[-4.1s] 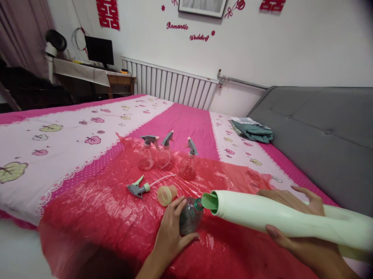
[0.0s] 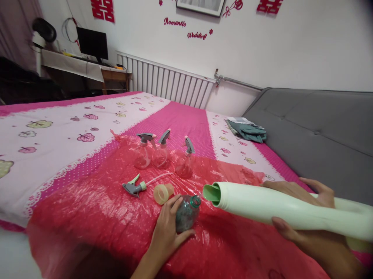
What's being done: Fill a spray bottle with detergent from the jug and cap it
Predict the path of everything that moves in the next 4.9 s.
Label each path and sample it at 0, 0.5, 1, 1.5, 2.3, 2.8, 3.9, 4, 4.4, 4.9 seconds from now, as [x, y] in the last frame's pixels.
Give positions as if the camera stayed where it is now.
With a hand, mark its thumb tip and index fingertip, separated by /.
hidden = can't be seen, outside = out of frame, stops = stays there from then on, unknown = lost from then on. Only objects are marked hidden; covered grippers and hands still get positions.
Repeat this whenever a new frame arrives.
pale green detergent jug: [297, 213] [297, 213] [290, 213] [288, 213] stops
right hand: [268, 212]/[263, 190] [268, 211]/[263, 188] [262, 212]/[258, 192] [260, 214]/[256, 194] [257, 214]/[254, 194] stops

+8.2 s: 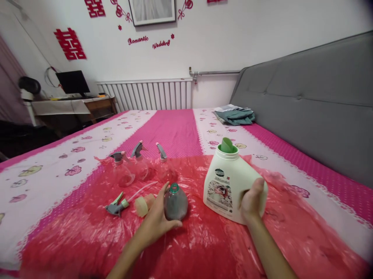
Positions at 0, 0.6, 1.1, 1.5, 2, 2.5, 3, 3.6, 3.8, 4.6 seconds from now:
translucent yellowish jug cap: [143, 205] [143, 205] [143, 205] [143, 202] [204, 126] [223, 146] [224, 146] [225, 144] [222, 146] [226, 142]
left hand: [179, 220]/[170, 184] [118, 203]/[119, 198] [127, 210]/[127, 201] [143, 208]/[143, 196] [218, 135]/[202, 112] [237, 161]/[225, 136] [235, 161]/[229, 135] [233, 144]/[226, 143] [229, 146]/[235, 149] [241, 148]/[236, 139]
right hand: [261, 179]/[238, 172] [257, 181]/[242, 176] [259, 182]/[244, 178] [260, 180]/[240, 176] [251, 179]/[238, 176] [250, 179]/[234, 175] [250, 177]/[236, 174] [246, 178]/[235, 176] [246, 178]/[235, 176] [243, 175]/[238, 174]

